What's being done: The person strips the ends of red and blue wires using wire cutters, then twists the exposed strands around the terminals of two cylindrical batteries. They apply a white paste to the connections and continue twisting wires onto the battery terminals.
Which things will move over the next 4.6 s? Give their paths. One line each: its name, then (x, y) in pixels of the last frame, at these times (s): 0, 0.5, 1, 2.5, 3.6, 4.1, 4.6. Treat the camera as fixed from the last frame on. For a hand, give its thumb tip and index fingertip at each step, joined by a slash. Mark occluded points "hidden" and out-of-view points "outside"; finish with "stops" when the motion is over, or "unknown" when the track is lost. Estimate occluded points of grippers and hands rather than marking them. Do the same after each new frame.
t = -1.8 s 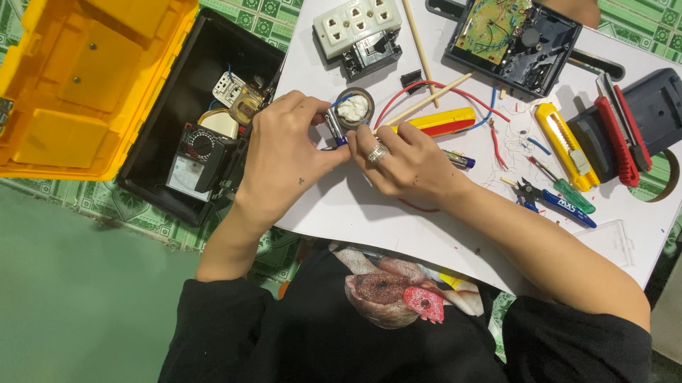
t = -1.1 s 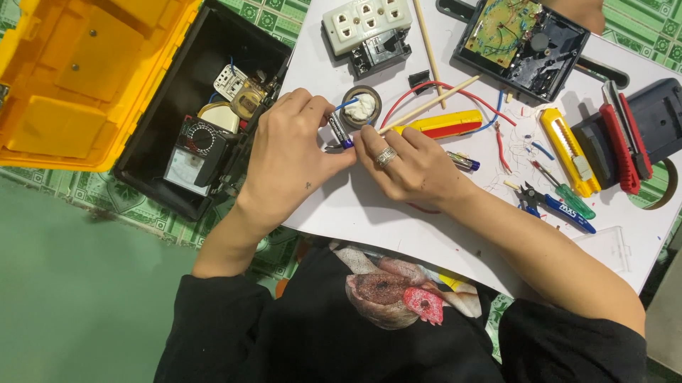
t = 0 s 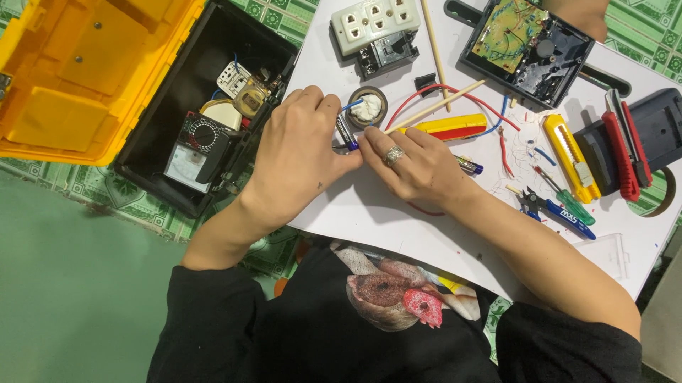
left hand: (366, 151)/(333, 115) (374, 152)/(334, 114) (367, 151)/(327, 127) (378, 147)/(332, 129) (371, 146)/(325, 132) (371, 143)/(322, 131) (373, 142)/(328, 126)
right hand: (373, 150)/(363, 138) (370, 146)/(361, 137) (370, 144)/(363, 139) (369, 138)/(367, 139) (425, 126)/(412, 92) (387, 135)/(375, 122) (382, 124)/(378, 125)

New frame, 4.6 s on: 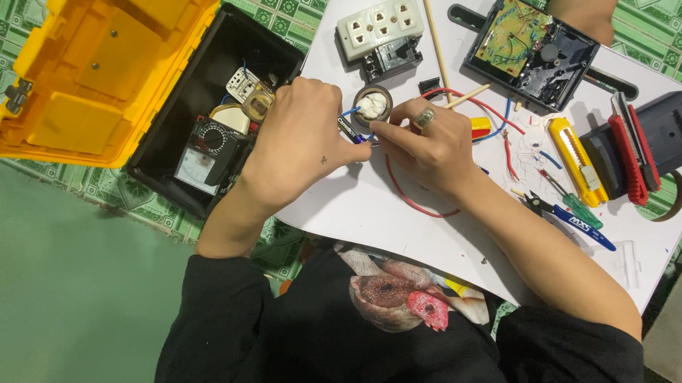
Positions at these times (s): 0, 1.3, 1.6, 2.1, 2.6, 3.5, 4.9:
black and silver AA battery with blue end: (350, 130) (353, 134) (355, 134) (353, 134) (348, 130) (559, 153) (520, 137)
short blue wire: (351, 111) (353, 112) (354, 112) (353, 112) (349, 112) (597, 139) (551, 123)
short blue wire: (371, 137) (372, 129) (373, 129) (372, 129) (372, 130) (575, 178) (539, 160)
left hand: (373, 144)/(329, 129) (368, 145)/(327, 129) (368, 146)/(327, 130) (368, 147)/(326, 128) (371, 147)/(323, 119) (546, 167)/(587, 129) (511, 153)/(544, 116)
right hand: (382, 127)/(378, 127) (391, 131)/(405, 137) (390, 129)/(406, 134) (389, 124)/(405, 134) (392, 122)/(408, 132) (578, 176)/(583, 164) (561, 168)/(564, 158)

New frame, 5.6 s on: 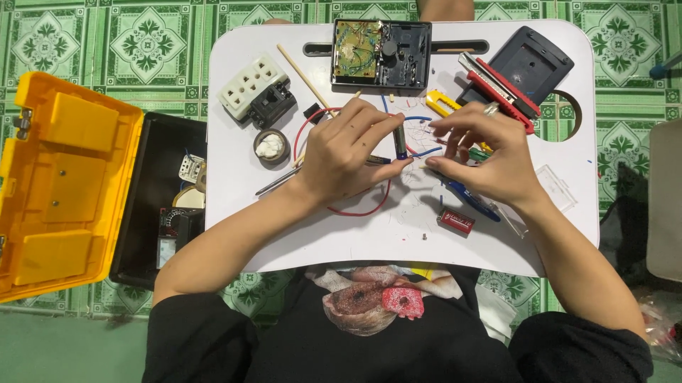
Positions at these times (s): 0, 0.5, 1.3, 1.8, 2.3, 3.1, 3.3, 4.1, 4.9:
short blue wire: (418, 118) (418, 121) (419, 117) (419, 131) (419, 130) (413, 119) (408, 108) (415, 110) (422, 117)
right hand: (430, 158)/(433, 127) (476, 124)/(475, 102) (435, 157)/(436, 140) (418, 175)/(415, 157) (412, 162)/(410, 146) (420, 160)/(419, 144) (441, 142)/(438, 121) (453, 191)/(466, 156) (438, 158)/(437, 151)

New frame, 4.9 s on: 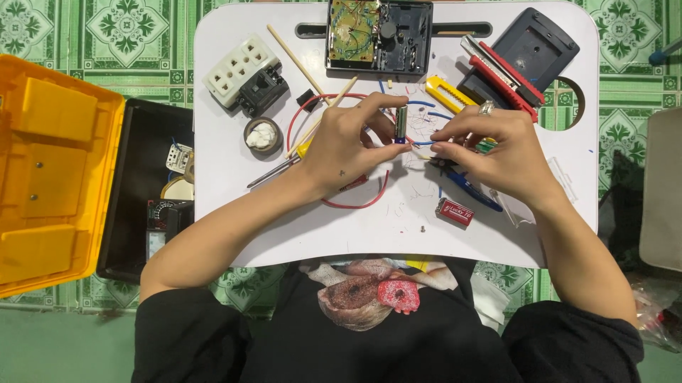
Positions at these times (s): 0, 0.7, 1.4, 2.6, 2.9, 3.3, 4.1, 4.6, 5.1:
black and silver AA battery with blue end: (401, 123) (396, 115) (392, 111) (398, 131) (396, 145) (355, 66) hidden hidden hidden
short blue wire: (421, 103) (414, 94) (409, 86) (419, 113) (403, 123) stops
short blue wire: (424, 143) (441, 126) stops
short red wire: (410, 140) (410, 140) (434, 131) (485, 107) (444, 136) (453, 127) (473, 107) (466, 111) hidden
left hand: (405, 146)/(407, 100) (405, 146)/(403, 91) (399, 138)/(396, 85) (395, 147)/(409, 109) (385, 158)/(409, 113) (332, 74)/(362, 45) (382, 126)/(372, 123) (377, 124)/(374, 123) (390, 129)/(384, 128)
right hand: (437, 146)/(435, 139) (438, 134)/(444, 108) (465, 128)/(459, 118) (494, 115)/(493, 89) (459, 134)/(451, 117) (464, 121)/(452, 105) (481, 103)/(487, 80) (483, 114)/(472, 102) (489, 117)/(467, 107)

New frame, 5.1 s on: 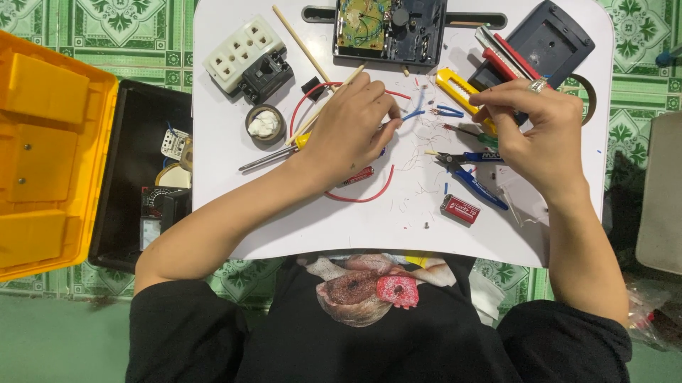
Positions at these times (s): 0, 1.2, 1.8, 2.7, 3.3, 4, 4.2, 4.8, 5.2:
black and silver AA battery with blue end: hidden hidden (411, 112) (415, 110) (413, 116) (415, 127) (415, 119) stops
short blue wire: (413, 114) (429, 123) (458, 110) (451, 111) (446, 117) (447, 114) (440, 104) (437, 94) (436, 97)
short red wire: hidden hidden hidden hidden hidden hidden (494, 115) (452, 139) (452, 141)
left hand: (396, 120)/(390, 119) (409, 125)/(401, 124) (401, 126)/(430, 100) (410, 128)/(429, 95) (415, 133)/(428, 103) (415, 156)/(427, 109) (417, 151)/(422, 102) (417, 149)/(417, 92) (418, 153)/(417, 94)
right hand: (497, 111)/(476, 101) (447, 142)/(476, 86) (479, 119)/(486, 107) (462, 127)/(472, 116) (459, 133)/(466, 124) (458, 133)/(467, 124) (494, 116)/(492, 90) (470, 136)/(547, 78) (460, 141)/(527, 80)

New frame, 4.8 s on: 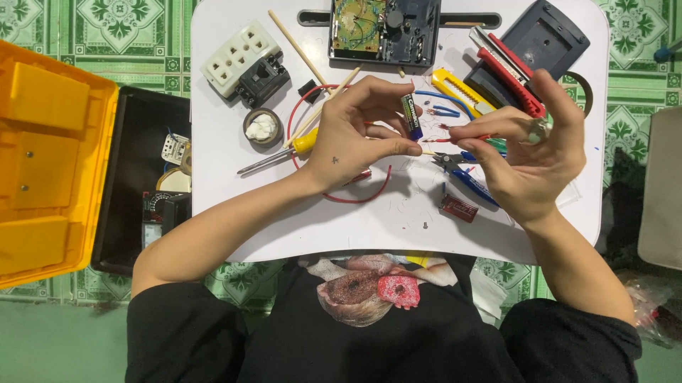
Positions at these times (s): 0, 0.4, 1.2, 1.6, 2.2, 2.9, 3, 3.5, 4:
black and silver AA battery with blue end: (411, 117) (411, 122) (411, 127) (414, 131) (385, 141) hidden hidden hidden hidden
short blue wire: (432, 95) (431, 98) (433, 102) (436, 107) (413, 126) (262, 120) stops
short red wire: (448, 139) (448, 141) (446, 144) (445, 148) (413, 157) (253, 142) (254, 140) hidden hidden
left hand: (413, 150)/(412, 93) (414, 154)/(412, 95) (414, 151)/(414, 102) (412, 155)/(417, 107) (374, 153)/(394, 125) (220, 140)/(231, 118) (216, 139)/(227, 118) (219, 136)/(226, 127) (218, 136)/(225, 140)
right hand: (466, 136)/(540, 77) (456, 141)/(521, 80) (454, 140)/(504, 87) (452, 152)/(508, 94) (444, 133)/(430, 115) (286, 124)/(275, 121) (281, 121)/(269, 117) (281, 109)/(269, 107) (277, 114)/(262, 110)

